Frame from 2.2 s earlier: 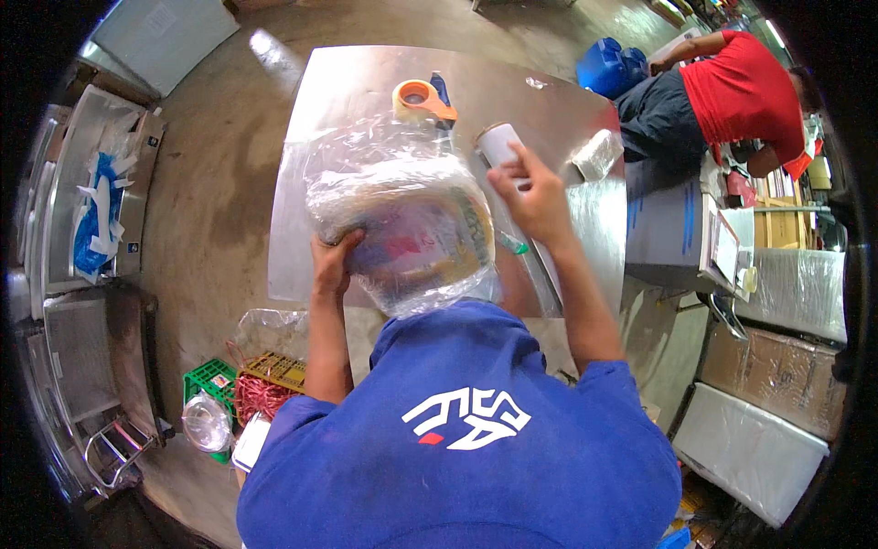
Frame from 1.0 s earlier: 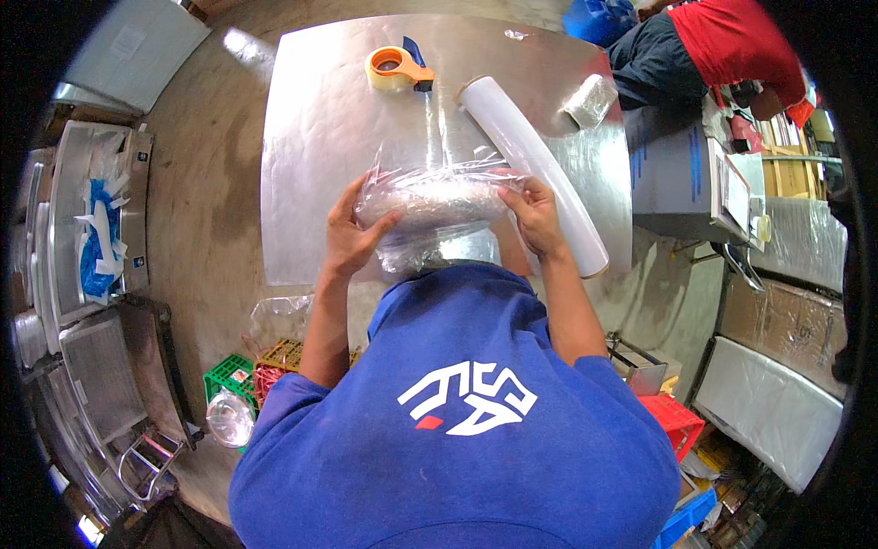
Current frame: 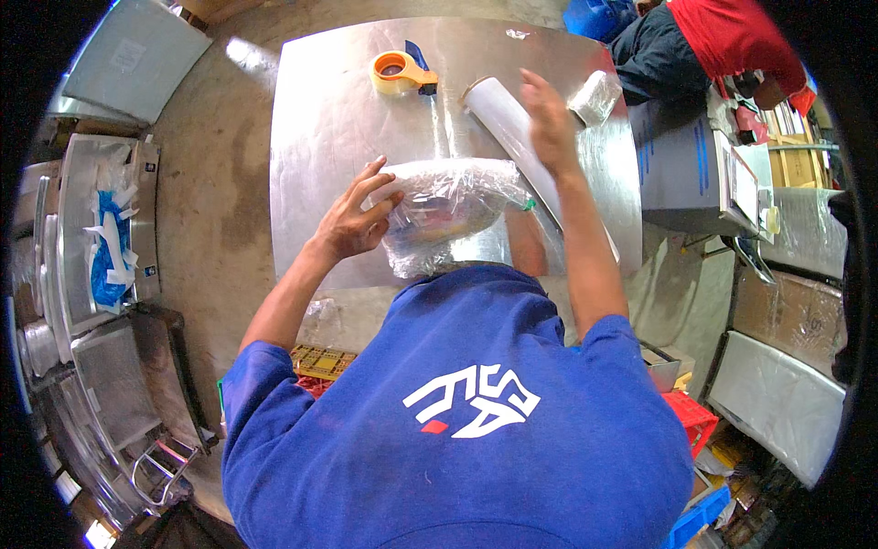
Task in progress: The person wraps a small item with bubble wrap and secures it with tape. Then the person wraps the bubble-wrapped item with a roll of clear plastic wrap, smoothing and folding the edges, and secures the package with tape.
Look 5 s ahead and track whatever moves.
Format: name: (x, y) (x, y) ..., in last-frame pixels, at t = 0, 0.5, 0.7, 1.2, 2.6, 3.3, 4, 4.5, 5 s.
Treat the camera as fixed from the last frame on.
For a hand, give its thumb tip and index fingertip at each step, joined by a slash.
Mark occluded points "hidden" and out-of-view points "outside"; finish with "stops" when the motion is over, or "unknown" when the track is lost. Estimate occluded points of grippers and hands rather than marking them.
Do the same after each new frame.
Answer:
large bubble-wrapped package: (446, 209) (439, 212) (435, 210) (437, 214) (394, 230) (427, 236) (421, 242) (423, 235) (417, 240)
left hand: (381, 215)/(400, 198) (430, 171)/(424, 132) (417, 192)/(407, 158) (431, 178)/(428, 142) (367, 251)/(332, 260) (399, 207)/(395, 195) (447, 175)/(441, 157) (437, 170)/(436, 167) (408, 200)/(414, 194)
right hand: (525, 93)/(523, 76) (424, 164)/(433, 124) (428, 191)/(432, 158) (440, 159)/(449, 129) (453, 208)/(452, 219) (479, 197)/(490, 190) (510, 205)/(514, 209) (496, 197)/(500, 203) (472, 227)/(467, 212)

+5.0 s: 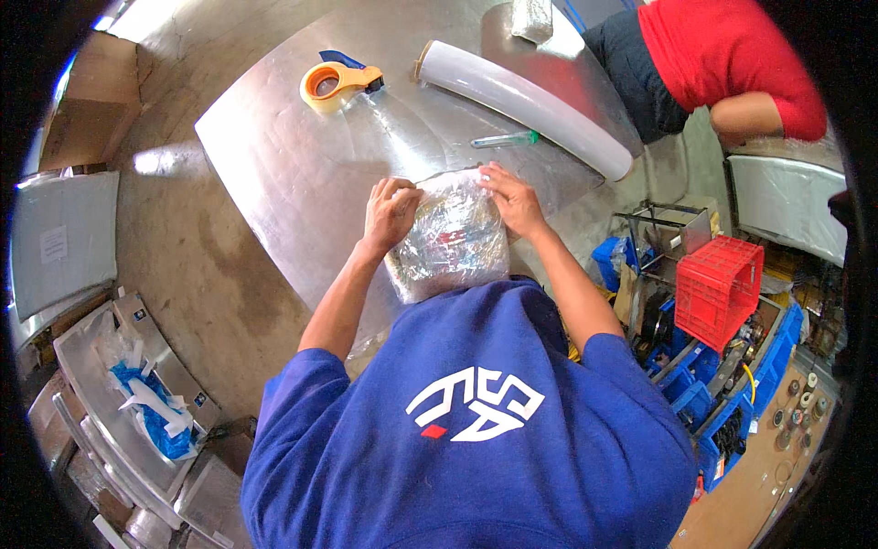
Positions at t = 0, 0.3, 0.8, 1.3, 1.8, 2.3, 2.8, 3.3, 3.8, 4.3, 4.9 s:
large bubble-wrapped package: (447, 233) (443, 238) (443, 245) (437, 243) (436, 241) (410, 268) (393, 255) (388, 263) (384, 254) (394, 239) (394, 244)
orange and blue tape dispenser: (339, 82) (339, 82) (339, 82) (339, 82) (339, 82) (335, 77) (348, 89) (389, 206) (454, 250) (458, 246) (480, 265)
left hand: (417, 201)/(420, 192) (411, 191)/(407, 183) (459, 225)/(446, 184) (436, 184)/(427, 164) (441, 201)/(419, 194) (401, 241)/(381, 235) (372, 233)/(349, 236) (386, 219)/(363, 221) (380, 215)/(359, 215) (386, 163)/(374, 185) (439, 271)/(420, 202)
right hand: (489, 193)/(477, 182) (480, 207)/(473, 190) (440, 164)/(441, 137) (447, 241)/(457, 191) (420, 114)/(416, 100) (354, 62)/(326, 75) (367, 94)/(367, 75) (400, 188)/(419, 200) (452, 225)/(474, 248) (451, 221)/(464, 244) (470, 246)/(479, 266)

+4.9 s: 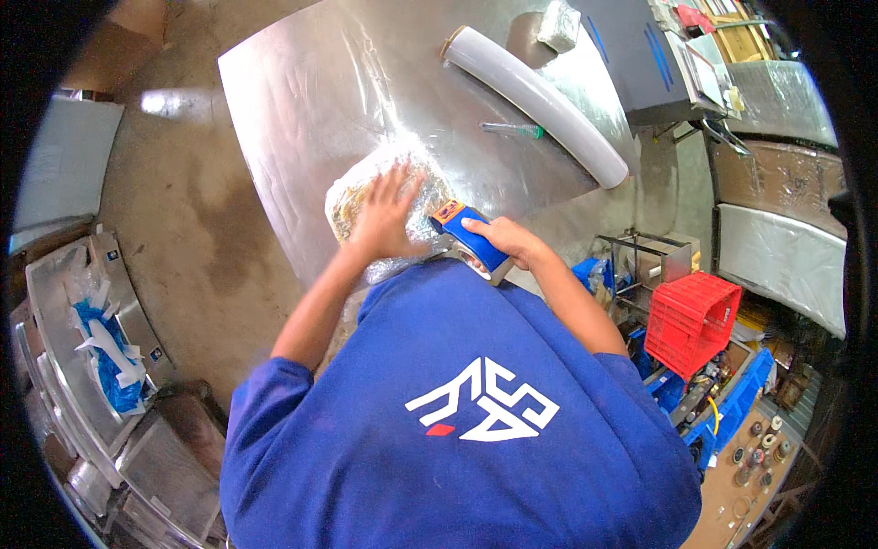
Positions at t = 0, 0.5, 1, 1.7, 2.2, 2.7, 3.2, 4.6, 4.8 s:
large bubble-wrapped package: (388, 206) (398, 206) (407, 196) (395, 198) (397, 200) (409, 207) (414, 225) (388, 214) (399, 210)
orange and blue tape dispenser: (471, 239) (474, 277) (461, 273) (466, 279) (401, 236) (396, 236) (411, 269) (446, 291) (448, 283)
left hand: (426, 245)/(420, 172) (431, 236)/(413, 187) (440, 234)/(409, 184) (444, 233)/(439, 204) (368, 155)/(372, 161) (357, 164)/(354, 158) (386, 203)/(372, 207) (360, 179)/(344, 189) (364, 181)/(347, 187)
right hand: (462, 222)/(467, 246) (470, 268)/(472, 289) (451, 264)/(463, 276) (458, 285)/(471, 286) (404, 243)/(428, 248) (400, 237)/(424, 249) (413, 271)/(428, 264) (440, 287)/(457, 293) (438, 282)/(459, 281)

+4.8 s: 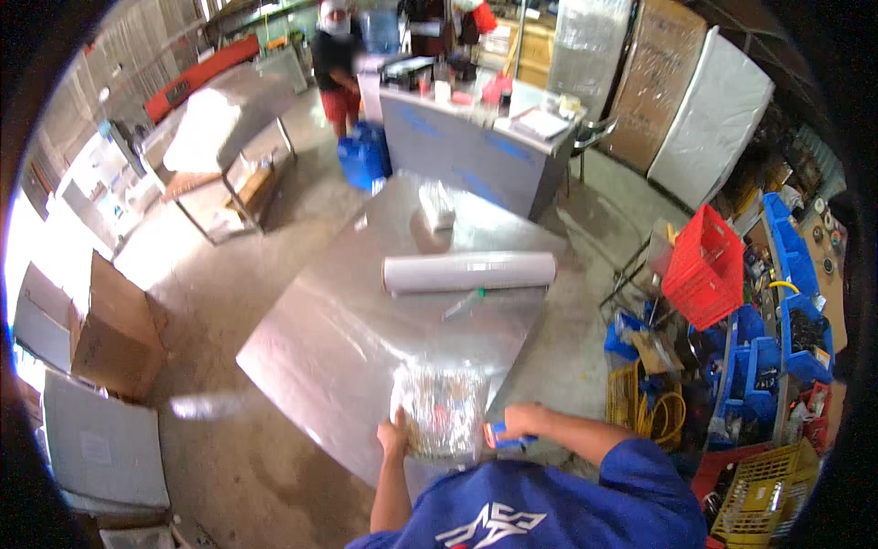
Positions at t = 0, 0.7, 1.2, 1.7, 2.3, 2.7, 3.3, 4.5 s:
large bubble-wrapped package: (439, 412) (366, 394) (345, 357) (350, 370) stops
orange and blue tape dispenser: (508, 434) (454, 348) (448, 359) stops
roll of clear plastic wrap: (469, 272) (469, 272) (469, 272) (469, 272) (469, 272) (469, 272) (486, 282) (614, 391)
small plastic-wrapped bundle: (436, 206) (436, 206) (436, 206) (436, 206) (362, 229) (338, 351) stops
left hand: (400, 407)/(392, 419) (344, 407)/(335, 411) (374, 402)/(358, 383) (386, 405)/(349, 410) (544, 506)/(540, 517) (485, 501)/(482, 506) (457, 470)/(453, 475) (473, 288)/(468, 278)
right hand: (502, 439)/(518, 428) (450, 366)/(458, 353) (519, 360)/(520, 355) (483, 225)/(494, 214) (382, 247)/(369, 217) (357, 354)/(330, 331) (533, 313)/(530, 279) (617, 388)/(605, 402)

